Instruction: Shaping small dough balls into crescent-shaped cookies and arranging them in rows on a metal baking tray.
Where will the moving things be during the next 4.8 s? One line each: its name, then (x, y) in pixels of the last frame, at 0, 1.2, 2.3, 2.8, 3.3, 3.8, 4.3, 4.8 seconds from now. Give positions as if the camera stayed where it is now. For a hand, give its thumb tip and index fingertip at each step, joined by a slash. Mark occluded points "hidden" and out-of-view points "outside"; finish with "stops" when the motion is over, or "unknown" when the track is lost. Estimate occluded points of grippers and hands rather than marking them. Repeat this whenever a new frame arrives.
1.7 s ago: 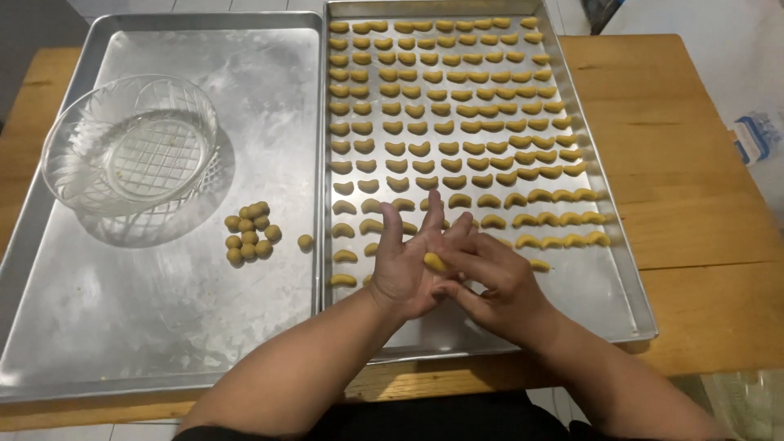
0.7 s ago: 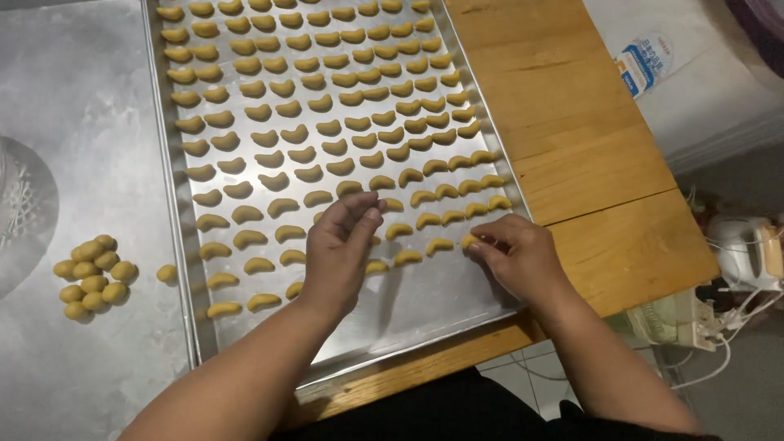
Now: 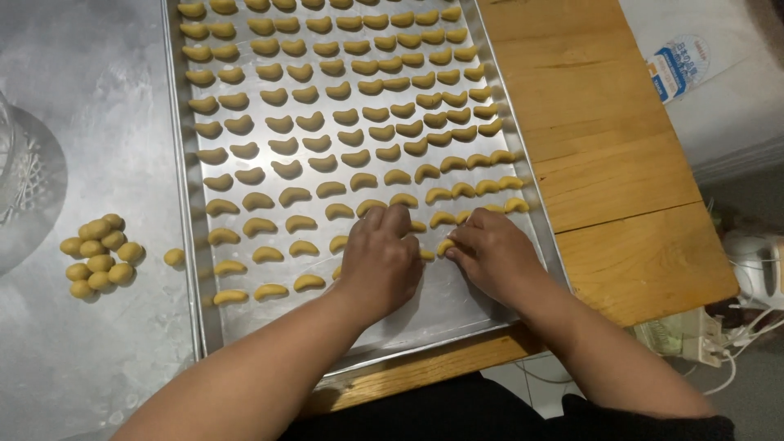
yellow cookie dough piece: (445, 247) (451, 248) hidden (479, 244) stops
yellow cookie dough piece: (174, 257) (174, 257) (84, 276) hidden hidden hidden hidden hidden
left hand: (414, 259)/(408, 252) (368, 271)/(357, 248) outside/(74, 225) (16, 431)/outside (151, 232)/(238, 197) (218, 219)/(344, 191) (229, 315)/(256, 236) (210, 223)/(337, 193)
right hand: (453, 252)/(451, 237) (448, 267)/(444, 239) (116, 287)/(102, 264) (71, 317)/(72, 224) (230, 366)/(197, 229) (295, 303)/(313, 177) (268, 334)/(263, 222) (274, 345)/(268, 218)

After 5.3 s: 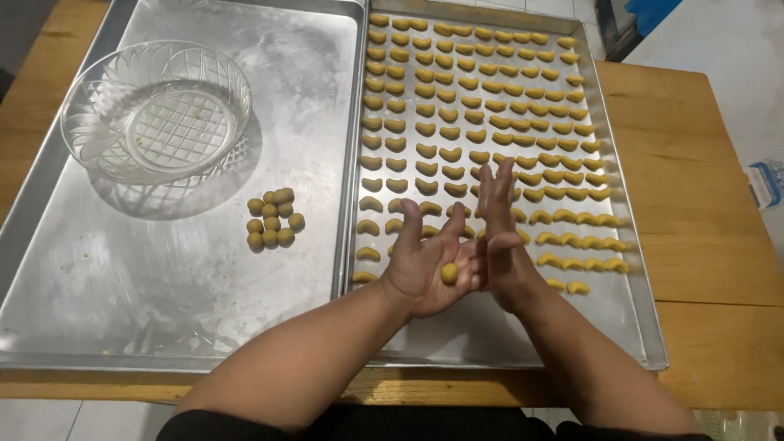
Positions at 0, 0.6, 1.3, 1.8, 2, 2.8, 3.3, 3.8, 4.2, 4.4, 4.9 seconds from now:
yellow cookie dough piece: (450, 272) hidden hidden hidden hidden hidden hidden (449, 266) (460, 270) (487, 291) (580, 292)
left hand: (397, 206)/(464, 203) (419, 211)/(505, 194) (406, 228)/(486, 210) (405, 287)/(465, 215) (413, 234)/(498, 202) (430, 265)/(506, 174) (425, 246)/(484, 196) (394, 208)/(462, 196) (401, 208)/(457, 197) (482, 217)/(481, 201) (566, 263)/(539, 238)
right hand: (512, 246)/(501, 160) (418, 326)/(452, 216) (443, 272)/(504, 183) (425, 321)/(472, 207) (449, 284)/(495, 183) (460, 262)/(510, 177) (457, 270)/(502, 182) (502, 250)/(545, 163) (456, 282)/(460, 262) (477, 299)/(481, 282) (568, 299)/(574, 286)

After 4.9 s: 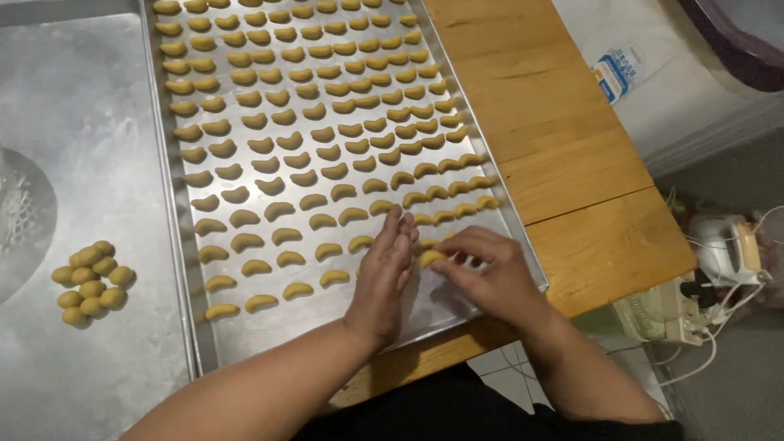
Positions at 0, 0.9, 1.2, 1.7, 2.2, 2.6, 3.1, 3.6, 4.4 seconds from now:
yellow cookie dough piece: (431, 258) (477, 231) hidden hidden hidden (481, 234) stops
left hand: (402, 236)/(392, 210) (379, 239)/(371, 204) (200, 228)/(198, 205) outside/(3, 243) (12, 258)/(64, 232) (52, 252)/(149, 230) (248, 207)/(327, 216) (226, 225)/(350, 205) (198, 240)/(318, 189)
right hand: (431, 265)/(432, 251) (463, 248)/(469, 210) (368, 262)/(360, 222) (179, 275)/(147, 252) (120, 289)/(113, 271) (174, 370)/(105, 256) (283, 370)/(264, 244) (285, 310)/(298, 186) (292, 302)/(308, 177)

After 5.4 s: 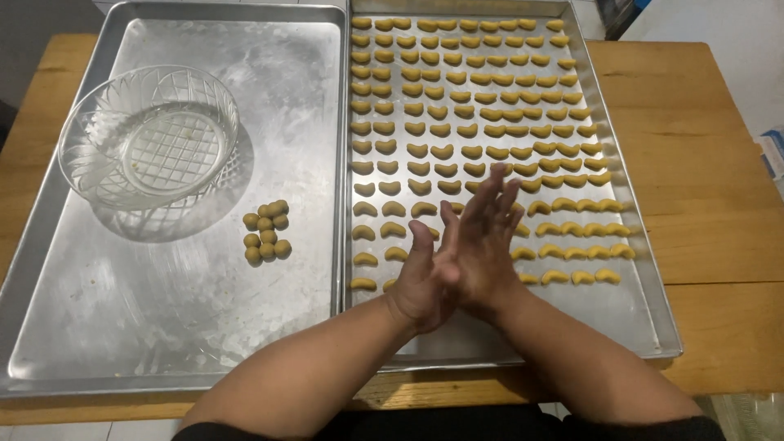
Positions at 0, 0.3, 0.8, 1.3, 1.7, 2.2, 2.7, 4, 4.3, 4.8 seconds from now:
yellow cookie dough piece: hidden hidden (444, 270) (459, 278) (520, 286) (592, 295) (612, 295) (612, 292) (621, 271) (621, 272)
left hand: (402, 214)/(489, 204) (403, 215)/(481, 205) (398, 213)/(469, 199) (415, 213)/(460, 201) (529, 243)/(528, 237) (533, 228)/(534, 221) (524, 236)/(525, 227) (552, 265)/(549, 249) stops
right hand: (436, 287)/(478, 190) (428, 318)/(459, 212) (461, 272)/(488, 164) (458, 284)/(456, 266) (509, 301)/(506, 293) (586, 296)/(589, 282) (612, 296)/(616, 282) (615, 299)/(618, 286) (629, 281)/(630, 270) (627, 285)/(628, 268)

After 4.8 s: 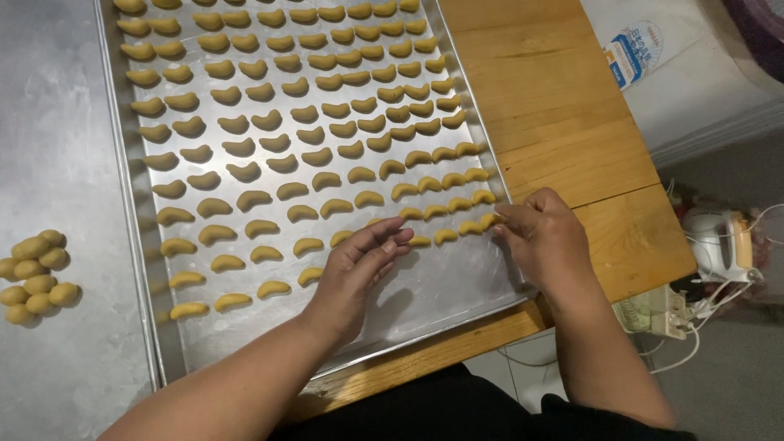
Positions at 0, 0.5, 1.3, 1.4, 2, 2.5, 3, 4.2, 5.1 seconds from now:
yellow cookie dough piece: (50, 239) (50, 239) (50, 239) (50, 239) (87, 245) (135, 287) (212, 293) hidden hidden
yellow cookie dough piece: (36, 246) (36, 246) (62, 238) (65, 237) (84, 232) (105, 297) (281, 332) stops
left hand: (393, 244)/(402, 218) (392, 242)/(397, 215) outside outside outside (89, 243)/(131, 212) (110, 234)/(239, 200) (151, 246)/(297, 197) (172, 266)/(300, 207)
right hand: (498, 231)/(497, 213) (472, 233)/(469, 216) (196, 269)/(170, 245) (153, 254)/(113, 233) (84, 240)/(87, 228) (100, 314)/(90, 296) (262, 300)/(264, 283) (260, 279)/(268, 180) (251, 394)/(242, 256)

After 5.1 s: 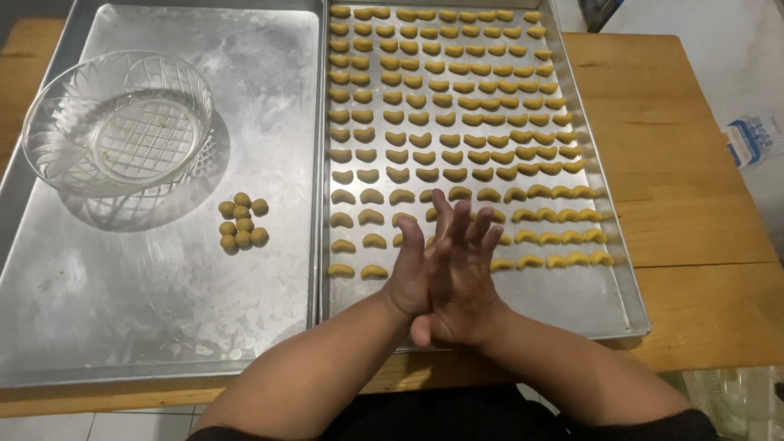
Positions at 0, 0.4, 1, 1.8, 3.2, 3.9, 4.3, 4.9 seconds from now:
yellow cookie dough piece: hidden hidden hidden (442, 263) (438, 288) hidden hidden hidden
yellow cookie dough piece: (412, 309) (412, 309) (412, 309) (412, 309) (412, 309) (438, 267) hidden hidden
left hand: (389, 223)/(481, 201) (389, 222)/(477, 195) (395, 225)/(471, 190) (383, 210)/(447, 188) (378, 190)/(384, 166) (425, 202)/(477, 199) (405, 198)/(505, 198) (402, 261)/(493, 196)
right hand: (423, 335)/(456, 222) (423, 329)/(453, 223) (446, 278)/(494, 179) (443, 277)/(446, 253) (446, 301)/(449, 285) (431, 273)/(434, 254) (406, 328)/(418, 208) (446, 268)/(501, 167)

